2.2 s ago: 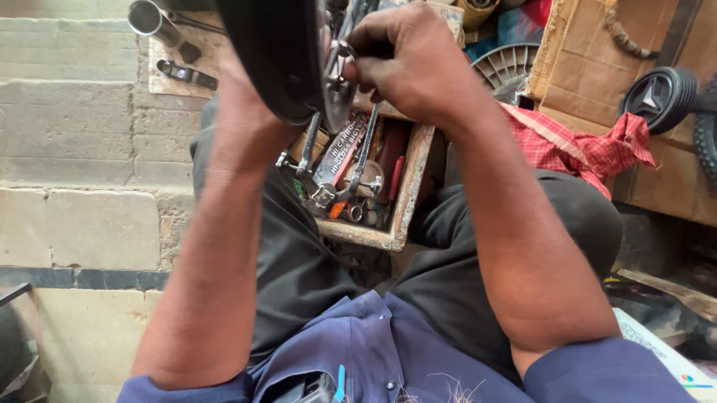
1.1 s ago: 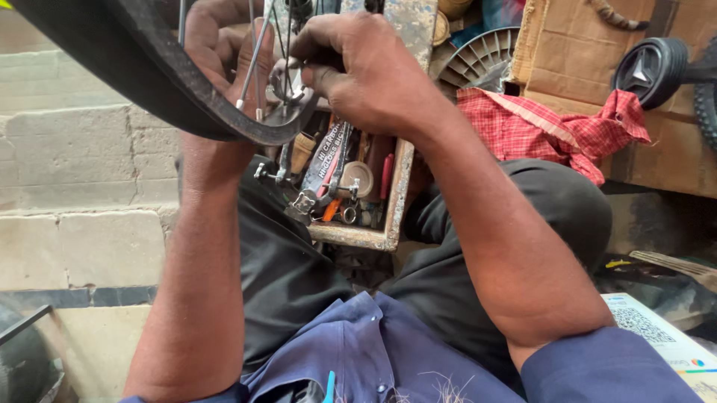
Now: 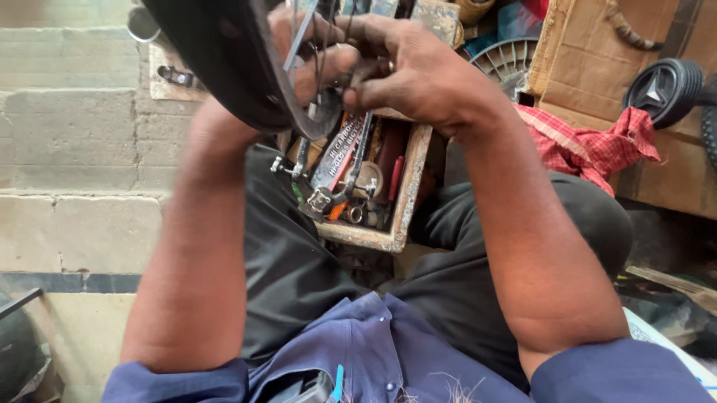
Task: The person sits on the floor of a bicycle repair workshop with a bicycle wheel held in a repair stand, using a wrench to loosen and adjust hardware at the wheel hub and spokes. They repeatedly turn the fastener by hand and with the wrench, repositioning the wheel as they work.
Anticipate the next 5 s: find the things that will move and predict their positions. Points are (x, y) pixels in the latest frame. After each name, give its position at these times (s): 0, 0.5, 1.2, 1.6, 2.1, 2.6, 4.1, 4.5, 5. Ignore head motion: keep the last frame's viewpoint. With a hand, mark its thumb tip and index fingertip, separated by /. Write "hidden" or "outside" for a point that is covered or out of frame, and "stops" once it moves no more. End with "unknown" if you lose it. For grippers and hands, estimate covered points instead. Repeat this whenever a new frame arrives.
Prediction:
black spoked bicycle wheel: (258, 58) (260, 56) (257, 58) (235, 61) (274, 58) (259, 59) (242, 67) (254, 67) (270, 69)
round silver spoke wrench: (350, 76) (342, 73) (332, 69) (329, 72) (332, 88) (346, 56) (333, 69) (338, 60) (348, 66)
left hand: (350, 59)/(336, 45) (364, 62)/(325, 46) (324, 45)/(325, 10) (320, 46)/(318, 27) (332, 65)/(311, 58) (310, 22)/(327, 32) (324, 19)/(329, 14) (319, 23)/(346, 40) (301, 35)/(303, 11)
right hand: (348, 92)/(330, 37) (339, 89)/(336, 65) (339, 63)/(325, 25) (334, 60)/(344, 54) (336, 93)/(339, 79) (350, 50)/(346, 34) (340, 62)/(336, 43) (338, 72)/(338, 42) (356, 43)/(355, 29)

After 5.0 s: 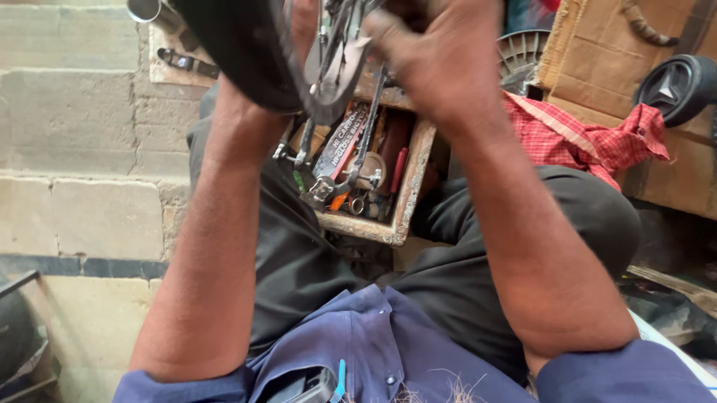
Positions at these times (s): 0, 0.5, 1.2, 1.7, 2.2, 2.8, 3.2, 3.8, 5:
black spoked bicycle wheel: (274, 50) (251, 33) outside outside outside outside (293, 3) (263, 10) (269, 14)
round silver spoke wrench: (356, 50) (340, 46) (345, 61) (348, 49) (363, 42) (350, 46) (357, 58) (356, 37) (348, 53)
left hand: (309, 15)/outside (320, 1)/(328, 23) (334, 40)/(338, 35) (323, 16)/outside (316, 9)/(339, 14) (330, 34)/(325, 12) (357, 42)/(338, 27) outside (328, 22)/(331, 4)
right hand: (366, 25)/(364, 11) (346, 42)/(342, 16) (352, 67)/(357, 56) (357, 44)/(349, 25) (370, 30)/(368, 16) (351, 50)/(346, 41) (366, 77)/(364, 66) (361, 30)/(347, 5) (358, 40)/(363, 27)

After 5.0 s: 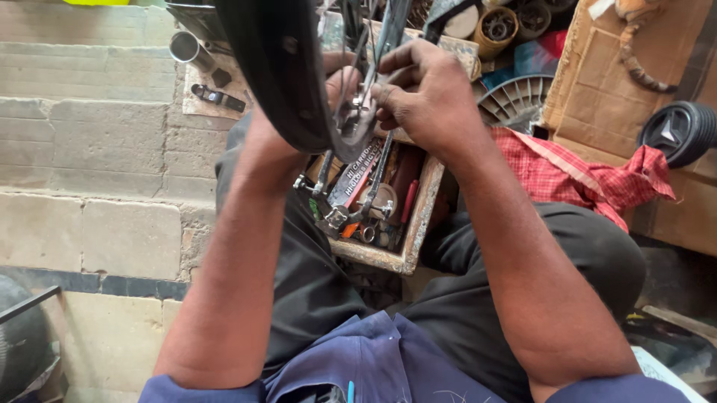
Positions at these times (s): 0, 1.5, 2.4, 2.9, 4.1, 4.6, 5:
black spoked bicycle wheel: (300, 67) (291, 63) (286, 71) (325, 49) (309, 44) (306, 53) (311, 57)
left hand: (351, 75)/(354, 59) (381, 85)/(345, 75) (363, 56)/(366, 63) (365, 101)/(354, 76) (358, 53)/(368, 35) (353, 71)/(349, 49) (360, 75)/(354, 51)
right hand: (376, 88)/(381, 77) (368, 109)/(358, 81) (374, 96)/(376, 82) (377, 119)/(367, 82) (373, 83)/(371, 60) (369, 95)/(365, 77) (363, 90)/(362, 74)

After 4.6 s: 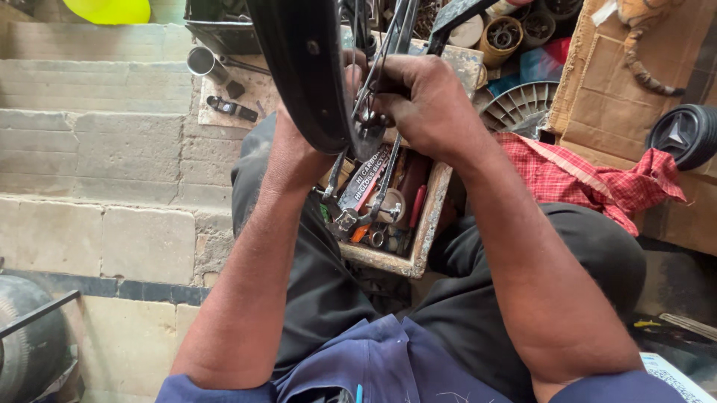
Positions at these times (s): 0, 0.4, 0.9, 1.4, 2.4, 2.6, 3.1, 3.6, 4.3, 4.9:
black spoked bicycle wheel: (316, 65) (321, 69) (313, 73) (318, 80) (401, 39) (410, 32) (411, 25) (412, 29) (408, 25) (402, 33)
round silver spoke wrench: (369, 109) (367, 101) (383, 82) (380, 104) hidden hidden hidden hidden hidden hidden
left hand: (361, 81)/(357, 61) (367, 84)/(362, 62) (357, 76)/(359, 51) (365, 67)/(383, 79) (406, 87)/(401, 51) (397, 74)/(375, 60) (387, 50)/(371, 12) (380, 49)/(377, 43) (371, 36)/(365, 36) (376, 33)/(385, 42)
right hand: (376, 103)/(372, 86) (371, 98)/(369, 83) (390, 67)/(389, 45) (385, 114)/(381, 93) (395, 96)/(397, 89) (408, 111)/(409, 98) (392, 72)/(395, 61) (399, 75)/(405, 73) (409, 74)/(414, 69) (390, 95)/(390, 80)

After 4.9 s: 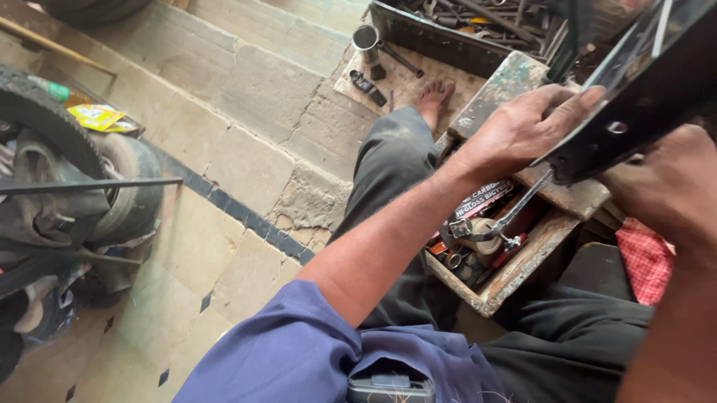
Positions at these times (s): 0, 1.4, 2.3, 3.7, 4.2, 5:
black spoked bicycle wheel: (636, 92) (538, 99) (524, 110) (572, 77) (553, 91) (541, 103)
round silver spoke wrench: hidden (562, 141) (557, 141) (636, 110) (561, 142) (592, 127)
left hand: (618, 83)/(601, 92) (595, 104)/(603, 83) (577, 110)/(568, 106) (569, 121)/(579, 97) (580, 119)/(582, 100) (582, 110)/(584, 86)
right hand: (581, 143)/(586, 128) (571, 139)/(579, 117) (563, 140)/(563, 122) (621, 116)/(637, 90) (562, 147)/(555, 132) (592, 131)/(597, 117)

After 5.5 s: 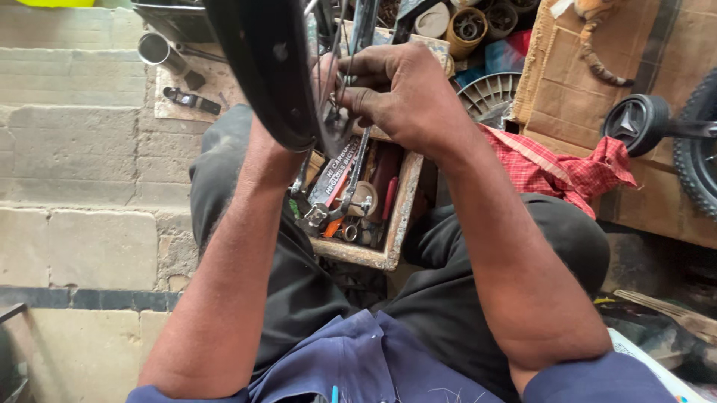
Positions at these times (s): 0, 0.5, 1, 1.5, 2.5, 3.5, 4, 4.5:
black spoked bicycle wheel: (282, 65) (282, 68) (312, 59) (302, 58) outside outside outside (314, 2)
round silver spoke wrench: (339, 95) (332, 106) (349, 106) (342, 104) hidden hidden (349, 82) (351, 88)
left hand: (335, 57)/(342, 69) (309, 88)/(323, 81) (351, 96)/(329, 79) (336, 96)/(328, 84) (362, 63)/(369, 45) (335, 41)/(339, 37) (354, 52)/(345, 55) (357, 63)/(350, 40)
right hand: (340, 97)/(334, 75) (360, 98)/(350, 91) (358, 117)/(353, 102) (346, 116)/(338, 106) (400, 136)/(402, 107) outside (343, 80)/(344, 54) (351, 95)/(350, 60)

